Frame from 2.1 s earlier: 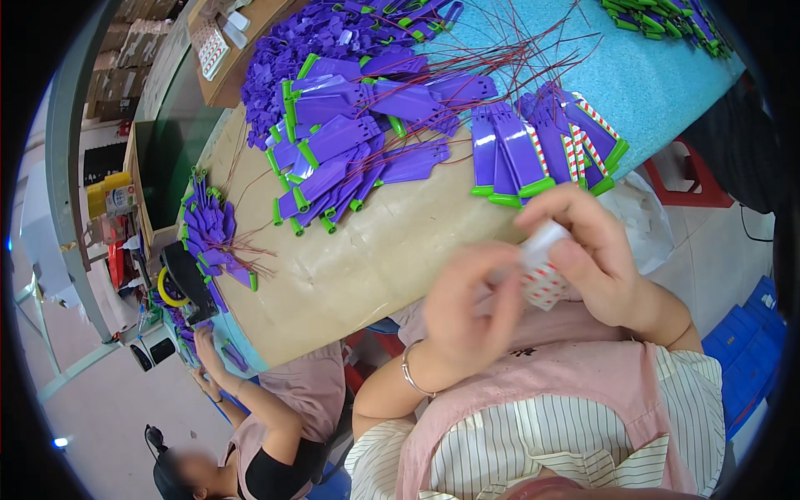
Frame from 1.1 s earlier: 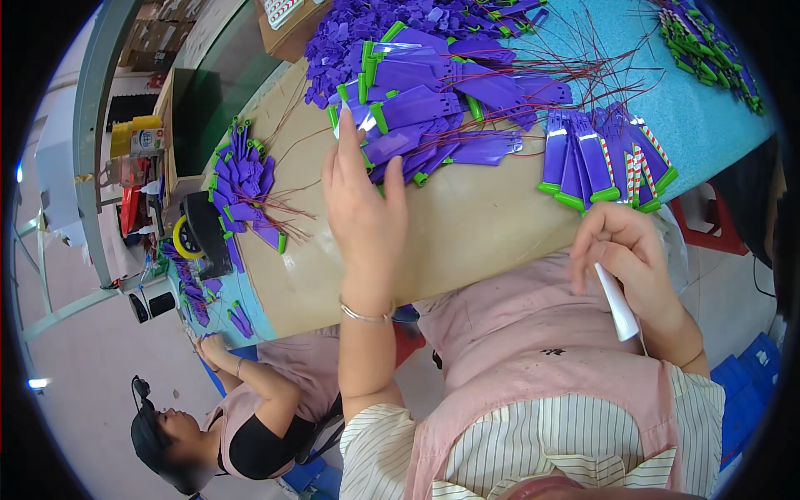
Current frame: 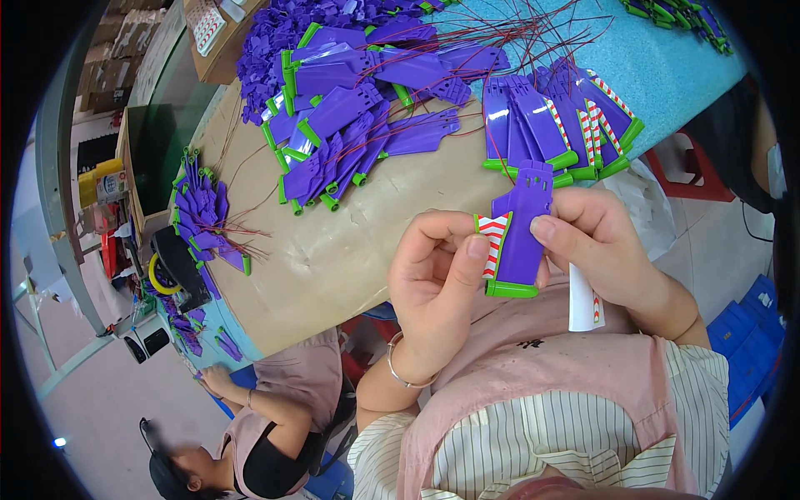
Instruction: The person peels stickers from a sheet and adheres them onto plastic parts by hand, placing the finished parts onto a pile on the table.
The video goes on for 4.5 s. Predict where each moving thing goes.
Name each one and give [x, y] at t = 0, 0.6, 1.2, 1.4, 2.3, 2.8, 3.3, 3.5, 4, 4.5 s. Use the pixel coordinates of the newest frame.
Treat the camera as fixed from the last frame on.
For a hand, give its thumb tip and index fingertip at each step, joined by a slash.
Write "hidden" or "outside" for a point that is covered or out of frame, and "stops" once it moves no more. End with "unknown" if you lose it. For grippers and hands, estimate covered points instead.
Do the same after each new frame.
white sticker sheet: [584, 300] [566, 311] [580, 299] [581, 292] [558, 254] [520, 282] [541, 273] [574, 288] [564, 300] [577, 304]
purple plastic wing with green tip: [521, 234] [516, 242] [518, 233] [524, 220] [534, 125] stops
purple plastic wing with green tip: hidden hidden hidden hidden hidden hidden hidden hidden [366, 202] [514, 249]
red and white striped sticker: [492, 244] [477, 251] [524, 265] [529, 250] [555, 135] stops
red and white striped sticker: hidden hidden hidden hidden hidden [483, 254] [294, 187] [255, 175] [334, 202] [476, 255]
left hand: [477, 242]/[470, 225] [494, 248]/[475, 200] [521, 264]/[493, 224] [511, 264]/[500, 225] [537, 258]/[525, 216] [494, 255]/[483, 244] [345, 233]/[305, 203] [308, 203]/[259, 173] [358, 243]/[323, 214] [458, 242]/[457, 229]
right hand: [535, 224]/[536, 257] [530, 254]/[526, 272] [544, 256]/[548, 226] [552, 244]/[556, 221] [553, 219]/[546, 191] [511, 245]/[509, 242] [529, 218]/[518, 220] [528, 220]/[522, 239] [516, 231]/[491, 231] [524, 231]/[517, 250]

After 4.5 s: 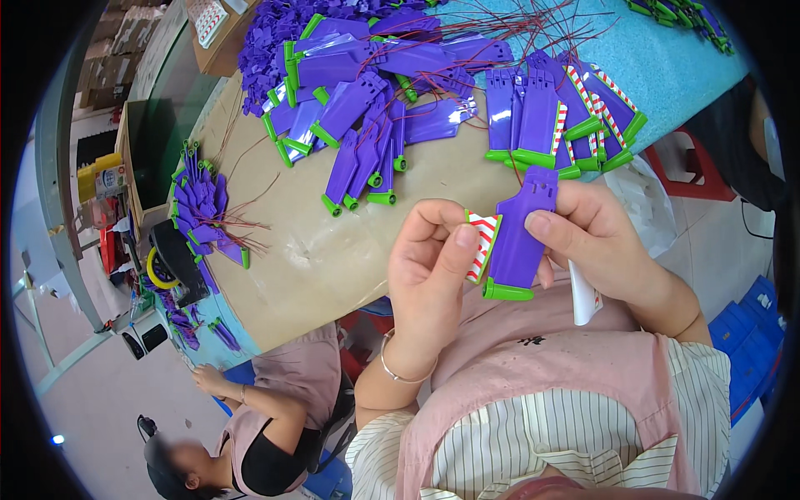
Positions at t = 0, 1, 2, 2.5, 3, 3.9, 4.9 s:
white sticker sheet: [584, 295] [573, 306] [633, 256] [562, 232] [551, 275] [579, 304] [585, 299]
purple plastic wing with green tip: [521, 237] [524, 241] [564, 181] [537, 112] stops
purple plastic wing with green tip: [341, 172] [341, 172] [341, 172] [341, 172] [341, 172] [511, 238] [527, 233]
red and white striped sticker: [482, 244] [483, 254] [587, 200] [558, 112] stops
red and white striped sticker: hidden hidden hidden hidden [514, 242] hidden [497, 235]
left hand: [463, 231]/[462, 219] [503, 238]/[485, 195] [568, 248]/[547, 175] [531, 241]/[530, 209] [522, 244]/[510, 236] [473, 262]/[454, 224] [488, 251]/[477, 225]
right hand: [530, 221]/[523, 240] [535, 247]/[518, 250] [630, 181]/[611, 112] [572, 213]/[568, 195] [544, 236]/[540, 234] [527, 236]/[501, 217] [532, 229]/[519, 240]

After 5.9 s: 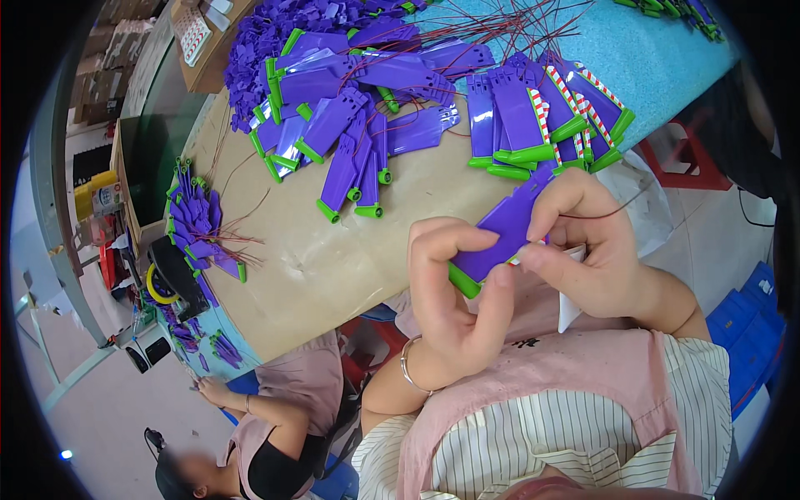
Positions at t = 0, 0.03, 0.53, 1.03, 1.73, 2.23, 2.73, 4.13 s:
white sticker sheet: [570, 304] [572, 303] [610, 260] [533, 248] [512, 256] [566, 308] [578, 305] [578, 310]
purple plastic wing with green tip: [502, 235] [505, 233] [516, 118] [520, 127] stops
purple plastic wing with green tip: [339, 179] [339, 179] [339, 179] [339, 179] [339, 179] [420, 210] [508, 246] [510, 246]
red and white striped sticker: [515, 261] [515, 260] [541, 120] stops
red and white striped sticker: hidden hidden hidden [521, 252] [502, 306] [485, 282] [465, 255] [481, 248]
left hand: [500, 268]/[476, 235] [499, 270]/[478, 237] [546, 207]/[533, 148] [505, 243]/[501, 223] [484, 304]/[496, 277] [395, 251]/[371, 219] [449, 250]/[450, 236] [475, 264]/[459, 241]
right hand: [534, 255]/[529, 228] [537, 253]/[528, 224] [591, 190]/[585, 162] [545, 236]/[553, 231] [522, 218]/[519, 218] [522, 241]/[495, 232] [521, 229]/[509, 245] [523, 244]/[512, 253]

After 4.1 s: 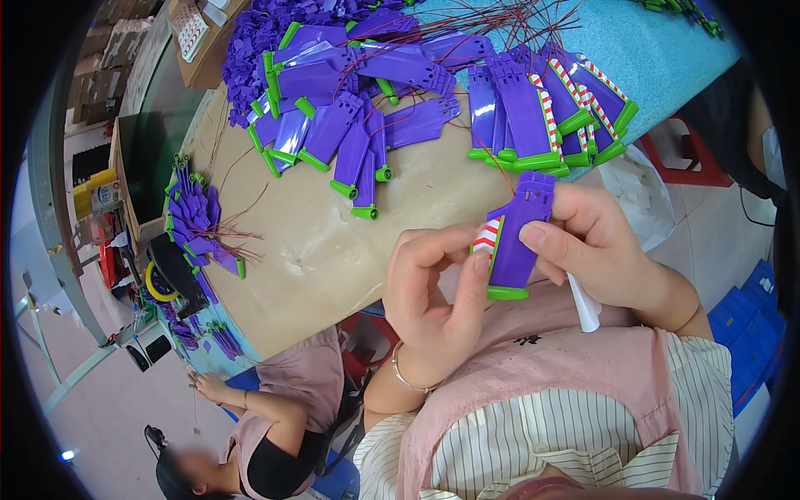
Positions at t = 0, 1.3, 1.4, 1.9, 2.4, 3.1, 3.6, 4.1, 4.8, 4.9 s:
white sticker sheet: [585, 304] [669, 267] [675, 261] hidden hidden hidden hidden hidden hidden hidden
white sticker sheet: hidden hidden hidden hidden [187, 33] outside [513, 217] [511, 261] [507, 273] [509, 272]
purple plastic wing with green tip: [516, 237] [576, 198] [535, 125] [536, 96] stops
red and white striped sticker: [488, 239] [605, 221] [567, 137] [557, 84] stops
left hand: [479, 256]/[463, 233] [566, 279]/[559, 209] [558, 212]/[535, 138] [453, 191]/[456, 161] [205, 47]/[187, 40] [232, 55]/[220, 37] [519, 294]/[529, 277] [484, 258]/[475, 246] [476, 255]/[473, 245] [476, 252]/[480, 245]
right hand: [529, 236]/[517, 246] [650, 196]/[605, 145] [645, 221]/[616, 215] [613, 178]/[613, 181] [515, 246]/[518, 250] [539, 180]/[477, 186] [518, 189]/[510, 187] [510, 252]/[500, 236] [511, 253]/[510, 251] [511, 250]/[510, 251]

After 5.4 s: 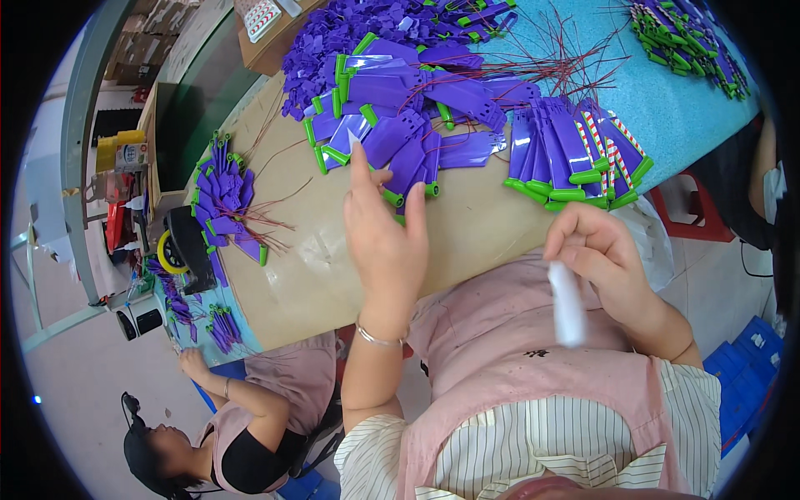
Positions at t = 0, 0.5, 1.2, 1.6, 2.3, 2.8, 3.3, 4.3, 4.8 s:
white sticker sheet: [568, 304] [578, 321] [580, 321] [579, 319] [579, 321] [576, 320] [599, 308] [631, 270] [552, 257]
purple plastic wing with green tip: [405, 169] [532, 255] [536, 263] [535, 262] [537, 263] [542, 262] [547, 251] [577, 146] [577, 149]
red and white striped sticker: [354, 140] [412, 180] [517, 265] [511, 268] [512, 269] [514, 259] [540, 248] [598, 155] [597, 156]
left hand: [414, 190]/[369, 150] [500, 284]/[495, 246] [507, 256]/[498, 242] [498, 261]/[487, 246] [497, 262]/[486, 247] [513, 274]/[495, 239] [520, 271]/[507, 254] [585, 228]/[585, 175] [547, 266]/[545, 239]
right hand: [563, 247]/[553, 255] [553, 259]/[533, 256] [545, 259]/[549, 276] [543, 256]/[555, 274] [543, 258]/[560, 277] [551, 267]/[534, 261] [597, 254]/[579, 240] [621, 218]/[613, 194] [569, 247]/[571, 231]

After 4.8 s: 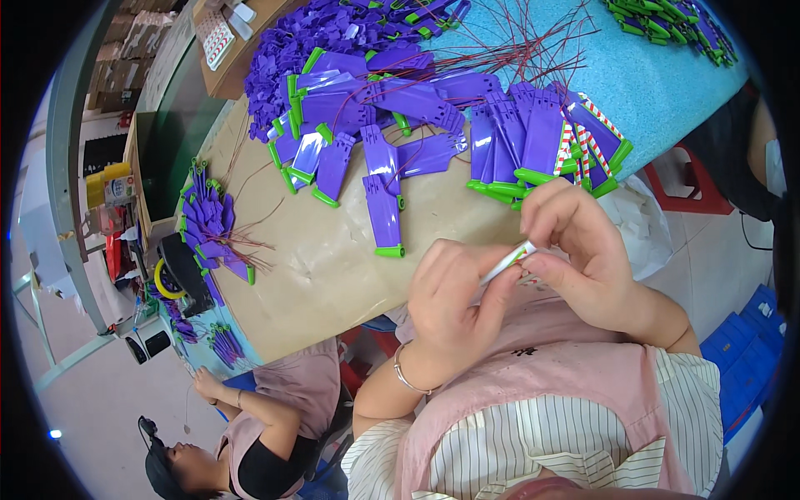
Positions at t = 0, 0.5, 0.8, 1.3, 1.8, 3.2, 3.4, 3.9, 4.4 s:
white sticker sheet: [515, 265] [525, 281] [562, 308] [574, 318] [574, 318] [572, 311] [595, 287] [588, 285] [544, 275]
purple plastic wing with green tip: [384, 216] [384, 216] [383, 221] [516, 258] [518, 258] [527, 233] [549, 222] [538, 148] [538, 148]
red and white striped sticker: [510, 260] [530, 323] [363, 207] [469, 238] [495, 265] [530, 263] [561, 245] [561, 150] [561, 150]
left hand: [514, 272]/[507, 247] [509, 338]/[537, 339] [397, 241]/[353, 206] [460, 270]/[441, 238] [482, 262]/[469, 247] [513, 271]/[507, 243] [534, 280]/[525, 226] [576, 295]/[579, 271] [522, 274]/[516, 261]
right hand: [531, 254]/[532, 238] [527, 246]/[525, 256] [560, 262]/[549, 273] [528, 255]/[516, 258] [522, 251]/[512, 261] [548, 257]/[556, 240] [591, 207]/[568, 153] [588, 222]/[592, 190] [544, 256]/[542, 243]

